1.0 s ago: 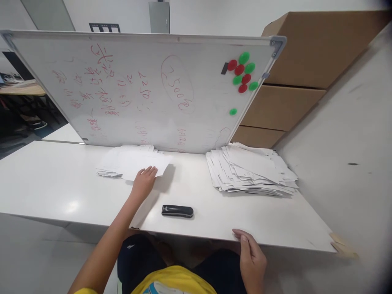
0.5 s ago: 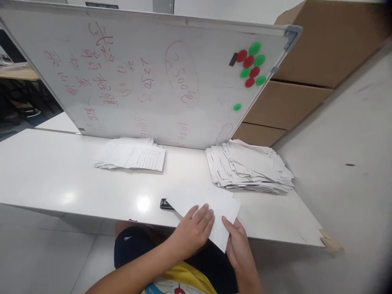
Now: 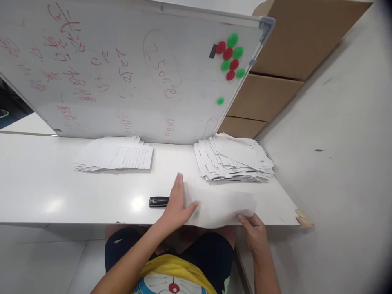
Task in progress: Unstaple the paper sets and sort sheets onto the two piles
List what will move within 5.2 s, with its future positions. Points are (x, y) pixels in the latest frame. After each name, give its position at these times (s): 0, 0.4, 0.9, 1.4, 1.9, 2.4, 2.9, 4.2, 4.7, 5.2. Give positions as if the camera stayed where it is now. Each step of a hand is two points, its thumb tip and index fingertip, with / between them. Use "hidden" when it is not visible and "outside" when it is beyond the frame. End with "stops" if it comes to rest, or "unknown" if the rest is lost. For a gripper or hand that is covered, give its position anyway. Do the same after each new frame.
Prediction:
black stapler: (160, 202) (160, 202) (160, 202) (160, 202) (169, 198) (170, 196) (164, 198) (158, 199) stops
plain white paper set: (219, 204) (230, 213) (234, 221) (231, 212) (207, 212) (200, 209) (202, 206) (240, 152) stops
paper set with lined form: (130, 157) (130, 157) (130, 157) (130, 157) (130, 157) (130, 157) (130, 157) (131, 158) (168, 193) (185, 203)
left hand: (196, 205)/(184, 176) (200, 210)/(195, 187) (203, 212)/(206, 210) (197, 212)/(200, 208) (175, 202)/(174, 197) (177, 200)/(175, 192) (183, 196)/(182, 190) (137, 175)/(141, 167) (168, 202)/(171, 203) (188, 219)/(187, 222)
right hand: (238, 213)/(237, 209) (244, 214)/(246, 211) (254, 220)/(258, 219) (248, 218)/(249, 214) (227, 217)/(224, 211) (221, 214)/(216, 203) (220, 207)/(213, 196) (250, 192)/(257, 184) (208, 201)/(200, 199) (208, 207)/(203, 200)

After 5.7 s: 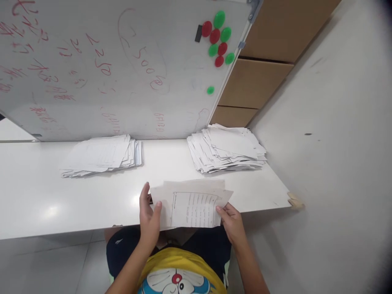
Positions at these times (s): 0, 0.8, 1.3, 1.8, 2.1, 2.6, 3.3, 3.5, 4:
black stapler: (151, 199) (151, 199) (151, 199) (151, 199) (151, 199) (161, 197) stops
paper set with lined form: (191, 205) (195, 202) (206, 201) (220, 199) (209, 195) (203, 201) (197, 209) (194, 210) (197, 207)
white paper set with dotted rows: (100, 154) (98, 144) (100, 158) stops
left hand: (159, 202)/(150, 187) (79, 160)/(75, 159) (179, 212)/(177, 191) (190, 210)/(194, 206) (190, 205)/(191, 204) (165, 200)/(167, 192) (165, 200)/(168, 191) (168, 198)/(170, 188) (172, 205)/(178, 193)
right hand: (217, 206)/(213, 199) (221, 203)/(220, 196) (229, 199)/(229, 196) (240, 197)/(239, 192) (230, 194)/(226, 190) (220, 200)/(218, 195) (214, 204)/(212, 199) (212, 203)/(209, 198) (212, 201)/(209, 197)

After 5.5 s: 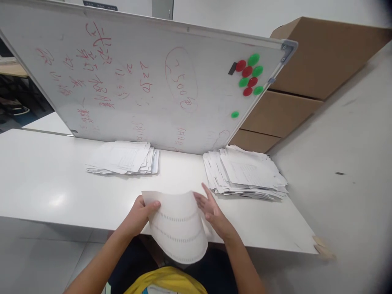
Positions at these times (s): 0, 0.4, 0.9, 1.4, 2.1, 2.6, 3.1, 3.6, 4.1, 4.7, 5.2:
white paper set with dotted rows: (176, 222) (184, 213) (186, 220) (208, 206) hidden hidden hidden hidden (195, 229) (209, 213) (234, 227)
white sheet with printed table: hidden (125, 156) (130, 166) (184, 220) (188, 225) (163, 205) (127, 152) (123, 159) (123, 159) hidden hidden
white sheet with printed text: hidden hidden hidden hidden hidden (188, 232) (190, 223) (191, 226) (162, 182) (126, 161) (126, 161)
left hand: (161, 202)/(166, 201) (139, 171)/(137, 166) (144, 180)/(146, 179) (200, 253)/(206, 250) (162, 205)/(158, 200) (138, 188)/(137, 191) (114, 147)/(106, 144) (166, 204)/(165, 202) (135, 172)/(134, 172) (168, 196)/(165, 173) (204, 228)/(205, 219)
right hand: (206, 216)/(201, 185) (203, 211)/(201, 201) (207, 216)/(204, 207) (208, 223)/(205, 211) (214, 222)/(207, 213) (216, 222)/(210, 213) (220, 219)/(214, 212) (219, 219)/(215, 213) (218, 219)/(215, 211) (234, 213)/(231, 210) (254, 235)/(254, 230)

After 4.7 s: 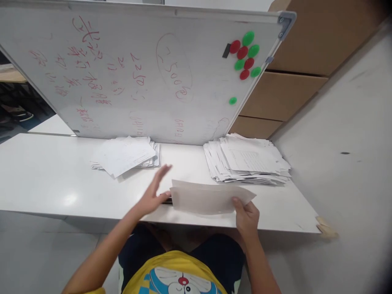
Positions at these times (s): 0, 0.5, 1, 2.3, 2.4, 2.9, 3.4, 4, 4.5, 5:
black stapler: (167, 200) (167, 200) (178, 202) (175, 197) (175, 197) (173, 200) (174, 198) (176, 198) (168, 198) (168, 198)
white paper set with dotted rows: (208, 198) (231, 210) (227, 209) (212, 214) (213, 214) (213, 216) (227, 199) (249, 153) stops
white sheet with printed text: (127, 156) (127, 156) (127, 156) (127, 156) (127, 156) (127, 156) (127, 156) (127, 156) (127, 154) (190, 197)
left hand: (168, 185)/(164, 164) (204, 213)/(205, 204) (191, 206)/(193, 195) (186, 202)/(190, 198) (187, 204)/(192, 201) (190, 207)/(192, 197) (181, 202)/(186, 192) (175, 203)/(180, 194) (123, 174)/(130, 167) (178, 229)/(190, 222)
right hand: (233, 197)/(231, 195) (254, 217)/(254, 213) (250, 219)/(248, 213) (233, 219)/(231, 214) (233, 218)/(230, 214) (232, 217)/(228, 212) (255, 195)/(253, 191) (270, 160)/(281, 152) (256, 201)/(259, 193) (197, 210)/(199, 198)

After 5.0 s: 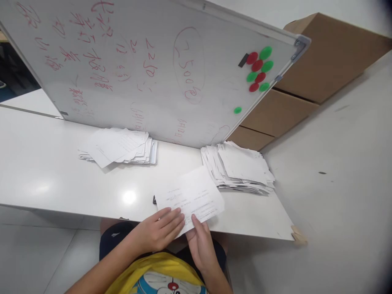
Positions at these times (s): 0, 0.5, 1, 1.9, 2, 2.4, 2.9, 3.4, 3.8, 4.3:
black stapler: (156, 201) (156, 201) (156, 201) (156, 201) (156, 201) (156, 201) (156, 201) (156, 201) (166, 196) (168, 196)
white sheet with printed table: (113, 146) (112, 146) (213, 219) (236, 219) (238, 215) (241, 221) (237, 219) (237, 232) (217, 211) (210, 217)
white sheet with printed text: (190, 200) (200, 207) (170, 199) hidden hidden hidden hidden hidden hidden hidden
left hand: (175, 233)/(188, 227) (102, 162)/(107, 153) (176, 228)/(189, 223) (208, 215)/(205, 210) (208, 210)/(206, 210) (200, 213)/(208, 210) (205, 215)/(209, 215) (199, 215)/(203, 208) (180, 201)/(178, 197) (179, 201)/(175, 197)
right hand: (195, 215)/(196, 201) (203, 218)/(205, 206) (213, 236)/(197, 210) (237, 236)/(234, 216) (253, 229)/(250, 213) (259, 218)/(258, 217) (253, 220)/(254, 218) (251, 226)/(245, 224) (231, 203)/(226, 202) (225, 210)/(221, 206)

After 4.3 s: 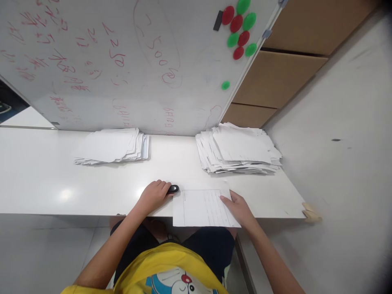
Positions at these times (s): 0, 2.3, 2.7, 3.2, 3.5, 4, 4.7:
black stapler: (165, 189) (152, 197) stops
white sheet with printed table: (204, 205) (242, 144) stops
blank white sheet: (108, 145) (108, 145) (112, 160) (195, 194) (199, 199) (207, 211) (196, 213)
blank white sheet: hidden hidden hidden (105, 145) (104, 146) (177, 186) (197, 200)
left hand: (172, 193)/(169, 189) (120, 169)/(124, 163) (134, 190)/(143, 183) (112, 163)/(112, 153) (102, 165)/(109, 158) (186, 220)/(197, 209) (194, 222)/(204, 211)
right hand: (221, 196)/(218, 193) (239, 196)/(239, 189) (205, 207)/(204, 202) (207, 203)/(209, 192) (213, 207)/(216, 195) (210, 210)/(210, 196) (220, 213)/(217, 204)

